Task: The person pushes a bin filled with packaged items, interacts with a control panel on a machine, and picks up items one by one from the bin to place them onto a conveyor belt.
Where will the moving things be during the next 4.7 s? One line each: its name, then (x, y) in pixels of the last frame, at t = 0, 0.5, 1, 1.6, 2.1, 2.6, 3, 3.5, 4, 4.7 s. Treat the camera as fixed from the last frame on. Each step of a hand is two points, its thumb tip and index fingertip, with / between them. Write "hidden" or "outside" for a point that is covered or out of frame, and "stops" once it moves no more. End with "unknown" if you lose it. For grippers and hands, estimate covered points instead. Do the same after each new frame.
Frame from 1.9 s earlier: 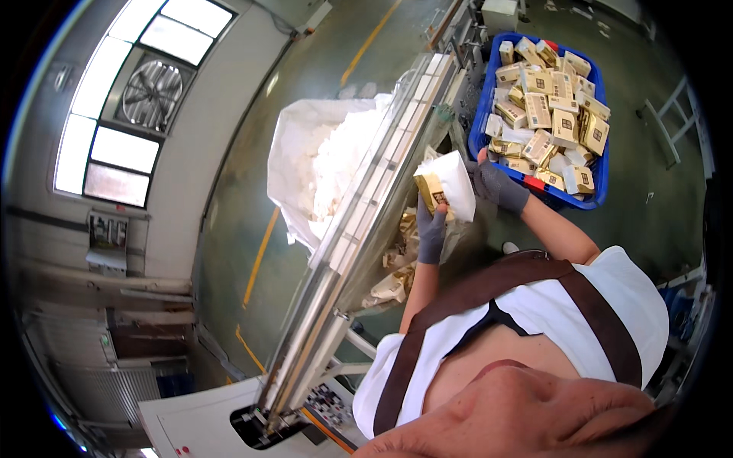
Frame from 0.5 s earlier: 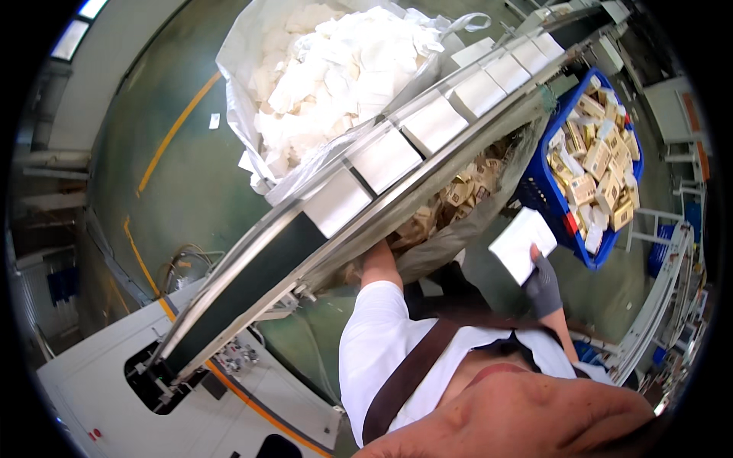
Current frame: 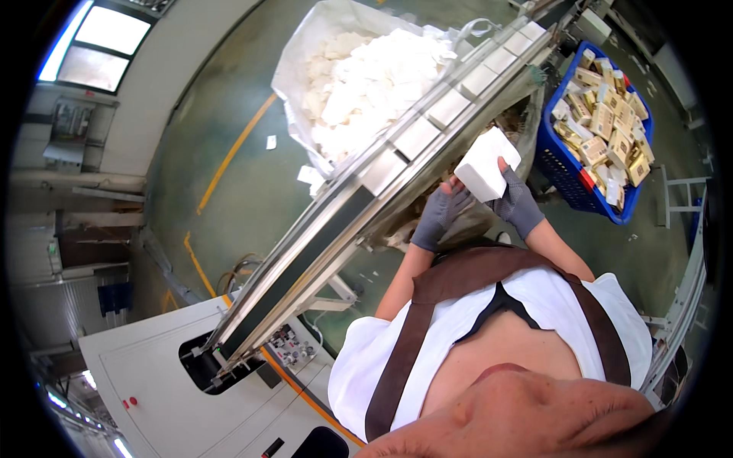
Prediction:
white tissue stack: (487, 164) (344, 204) (356, 198) hidden hidden hidden hidden hidden hidden hidden
tissue stack with gold wrapping: hidden hidden (619, 186) (631, 164) (630, 139) (606, 132) (601, 125) (619, 143) (620, 148) (591, 140)
left hand: (445, 182)/(459, 175) (330, 208)/(340, 203) (318, 207)/(317, 206) (607, 164)/(601, 165) (620, 131)/(611, 123) (614, 152)/(611, 134) (607, 142)/(574, 127) (624, 155)/(592, 112) (616, 141)/(590, 123) (567, 133)/(564, 128)
right hand: (502, 160)/(486, 157) (474, 171)/(468, 164) (605, 191)/(606, 194) (630, 184)/(631, 175) (668, 154)/(669, 145) (598, 134)/(585, 122) (614, 116)/(607, 110) (632, 123)/(626, 111) (637, 125)/(636, 122) (613, 161)/(622, 135)

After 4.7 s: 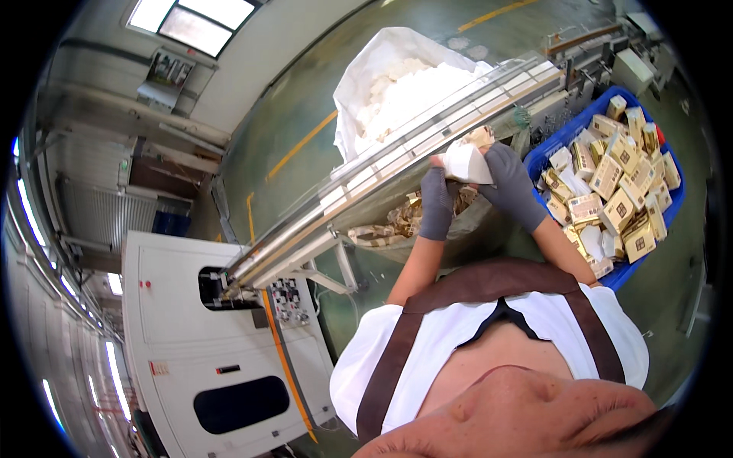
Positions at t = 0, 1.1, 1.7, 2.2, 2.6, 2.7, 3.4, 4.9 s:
tissue stack with gold wrapping: (466, 163) (460, 173) (363, 182) (300, 213) (303, 219) hidden hidden hidden
tissue stack with gold wrapping: hidden hidden hidden hidden (580, 210) (596, 220) (584, 148) (382, 430)
left hand: (433, 155)/(450, 153) (450, 195)/(432, 149) (332, 211)/(350, 196) (290, 212)/(297, 212) (285, 225)/(283, 223) (276, 213)/(276, 214) (548, 181)/(526, 156) (400, 444)/(377, 457)
right hand: (477, 182)/(484, 152) (473, 192)/(476, 156) (358, 180)/(363, 177) (414, 175)/(420, 172) (573, 221)/(575, 221) (596, 222)/(603, 224) (606, 157)/(601, 143) (390, 415)/(375, 409)

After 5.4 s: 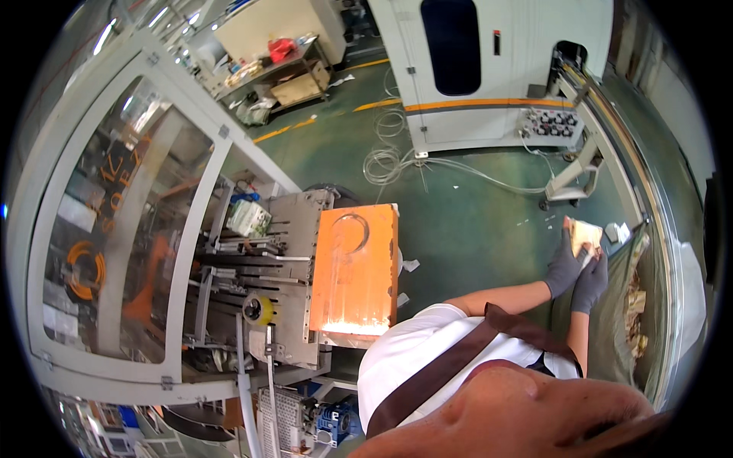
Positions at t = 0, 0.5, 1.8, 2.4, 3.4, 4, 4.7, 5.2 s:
tissue stack with gold wrapping: (585, 237) (602, 278) (671, 316) (659, 164) (673, 225) hidden hidden hidden
tissue stack with gold wrapping: hidden hidden hidden hidden outside (637, 436) outside outside
left hand: (584, 244)/(562, 216) (611, 257)/(618, 275) (632, 273)/(628, 269) (660, 154)/(658, 160) (680, 216)/(676, 215) unknown
right hand: (598, 253)/(601, 245) (630, 268)/(624, 265) (680, 319)/(676, 313) (682, 198)/(685, 210) outside outside outside outside

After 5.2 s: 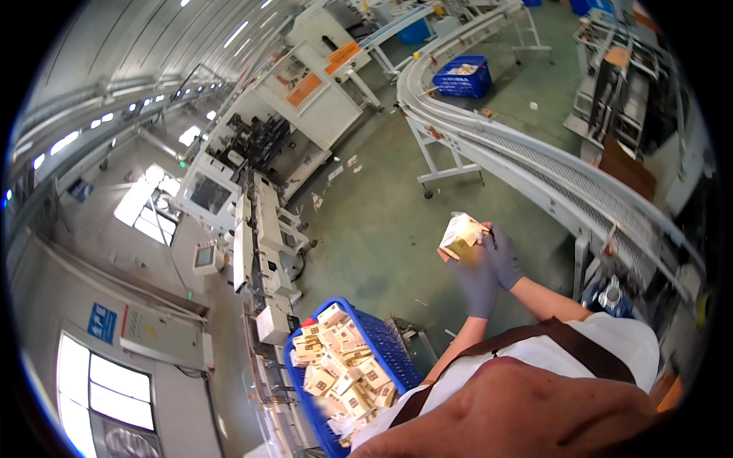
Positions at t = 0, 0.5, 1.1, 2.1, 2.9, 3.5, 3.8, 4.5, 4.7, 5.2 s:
tissue stack with gold wrapping: (460, 236) (379, 200) (300, 243) (291, 256) (252, 331) (261, 371) (281, 383) stops
gold tissue pack: hidden hidden hidden hidden hidden hidden hidden (313, 369) (300, 371) (249, 315)
left hand: (478, 249)/(441, 249) (355, 201)/(360, 192) (277, 236)/(277, 239) (275, 254)/(282, 252) (245, 316)/(250, 328) (237, 361)/(243, 365) (257, 377)/(262, 379) (303, 359)/(311, 368) (293, 355)/(298, 366) (246, 313)/(253, 327)
right hand: (488, 236)/(482, 228) (379, 179)/(374, 183) (281, 222)/(279, 223) (274, 235)/(264, 237) (226, 310)/(233, 319) (223, 298)/(224, 301) (232, 284)/(234, 286) (229, 305)/(231, 309) (237, 310)/(240, 312) (246, 309)/(244, 323)

